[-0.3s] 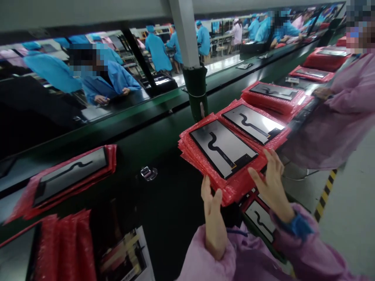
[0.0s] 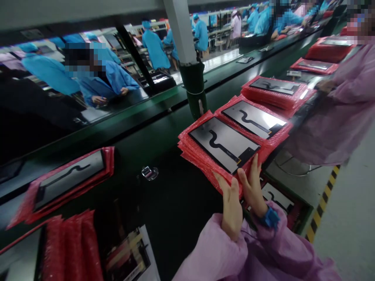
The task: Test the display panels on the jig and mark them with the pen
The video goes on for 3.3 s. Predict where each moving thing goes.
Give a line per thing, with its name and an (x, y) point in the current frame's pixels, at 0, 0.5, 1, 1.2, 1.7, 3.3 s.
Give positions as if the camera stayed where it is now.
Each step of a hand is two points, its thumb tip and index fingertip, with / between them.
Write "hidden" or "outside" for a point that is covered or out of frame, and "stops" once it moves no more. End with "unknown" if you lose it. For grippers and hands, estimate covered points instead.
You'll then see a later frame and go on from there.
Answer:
display panel with black flex cable: (224, 144) (224, 144) (221, 161) (215, 179) (177, 214) (170, 209)
red bubble wrap sleeve: (222, 149) (222, 149) (218, 164) (211, 180) (172, 216) (167, 207)
blue pen: hidden hidden hidden hidden (198, 170) (206, 210)
left hand: (230, 175)/(216, 169) (217, 199)/(214, 184) (207, 186)/(218, 179) (209, 194)/(211, 192) (171, 235)/(165, 227) outside
right hand: (240, 170)/(255, 154) (235, 181)/(232, 178) (225, 201)/(220, 204) (215, 239)/(207, 239) (205, 193)/(201, 178) (210, 202)/(206, 211)

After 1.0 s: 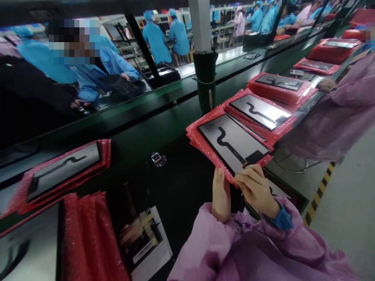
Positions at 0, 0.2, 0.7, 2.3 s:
display panel with black flex cable: (232, 145) (227, 160) (187, 196) (182, 190)
red bubble wrap sleeve: (230, 148) (223, 162) (182, 198) (178, 189)
blue pen: hidden hidden (206, 157) (222, 184)
left hand: (221, 165)/(229, 162) (221, 174)/(221, 174) (182, 214)/(174, 209) (187, 250)/(191, 256)
right hand: (237, 179)/(232, 183) (229, 210)/(221, 211) (213, 178)/(209, 164) (222, 180)/(218, 188)

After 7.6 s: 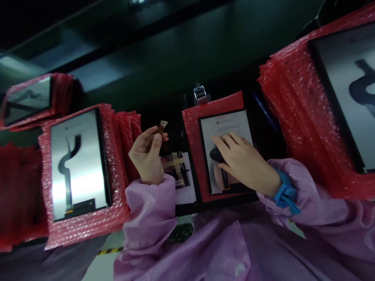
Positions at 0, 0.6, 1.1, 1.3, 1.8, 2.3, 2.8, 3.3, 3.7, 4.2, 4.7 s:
orange test jig ribbon cable: (161, 130) (169, 141) (180, 151) (182, 153) (188, 159) (188, 158) (189, 158) (190, 158) (190, 159) (178, 157) (178, 157)
left hand: (160, 133)/(153, 127) (169, 141)/(174, 144) (182, 149)/(185, 154) (187, 151)/(186, 156) (192, 159)/(189, 164) (193, 160)/(189, 166) (190, 157)/(190, 163) (192, 160)/(190, 164) (194, 160)/(192, 163) (178, 186)/(180, 177) (198, 186)/(186, 170)
right hand: (221, 161)/(212, 140) (194, 157)/(199, 164) (194, 157)/(205, 161) (199, 161)/(210, 165) (197, 160)/(205, 164) (197, 161)/(205, 165) (196, 160)/(203, 165) (196, 162)/(203, 165) (195, 164)/(202, 165) (208, 145)/(200, 144) (211, 144)/(202, 140)

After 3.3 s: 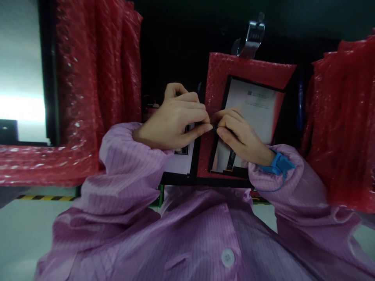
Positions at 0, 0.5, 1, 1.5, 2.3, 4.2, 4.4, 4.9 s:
display panel with black flex cable: (248, 126) (248, 126) (248, 126) (248, 126) (249, 138) (186, 128) (196, 121) (213, 123)
orange test jig ribbon cable: (202, 123) (202, 124) (186, 116) (186, 116) (186, 116) hidden hidden hidden
left hand: (211, 125)/(202, 130) (214, 126)/(205, 129) (180, 152)/(184, 141) (197, 159)/(187, 136) (229, 175)/(225, 150) (155, 119)/(151, 113) (154, 114)/(172, 114) (168, 125)/(195, 122)
right hand: (218, 130)/(221, 138) (216, 132)/(219, 137) (258, 111)/(232, 108) (263, 112)/(240, 104) (273, 150)/(273, 137) (227, 166)/(231, 134) (233, 170)/(236, 128) (211, 179)/(297, 90)

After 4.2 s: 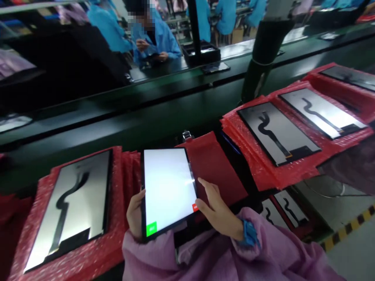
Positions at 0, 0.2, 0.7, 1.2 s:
display panel with black flex cable: (169, 190) (171, 183) (182, 179) (185, 179)
left hand: (149, 193)/(148, 192) (148, 191)/(157, 186) (155, 193)/(170, 184) (157, 192)/(172, 182)
right hand: (196, 199)/(198, 179) (193, 197)/(194, 175) (180, 208)/(186, 158) (179, 191)/(172, 183)

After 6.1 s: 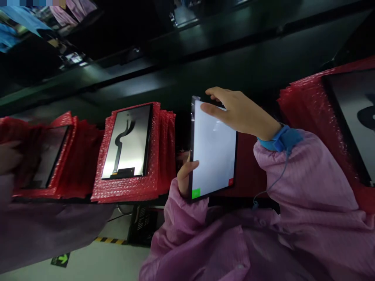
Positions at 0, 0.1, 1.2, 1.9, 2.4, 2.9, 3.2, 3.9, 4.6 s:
display panel with black flex cable: (214, 148) (221, 151) (237, 153) stops
orange test jig ribbon cable: hidden hidden hidden (198, 144) (198, 144) (201, 147) (203, 148) (205, 152) (202, 151)
left hand: (196, 157)/(207, 142) (215, 159)/(214, 131) (199, 177)/(202, 165) (218, 185)/(213, 166) (211, 183)/(217, 172) (205, 145)/(206, 135) (200, 148)/(203, 149) (205, 152)/(206, 157) (201, 147)/(202, 153)
right hand: (204, 105)/(207, 102) (202, 106)/(213, 107) (230, 103)/(229, 105) unknown

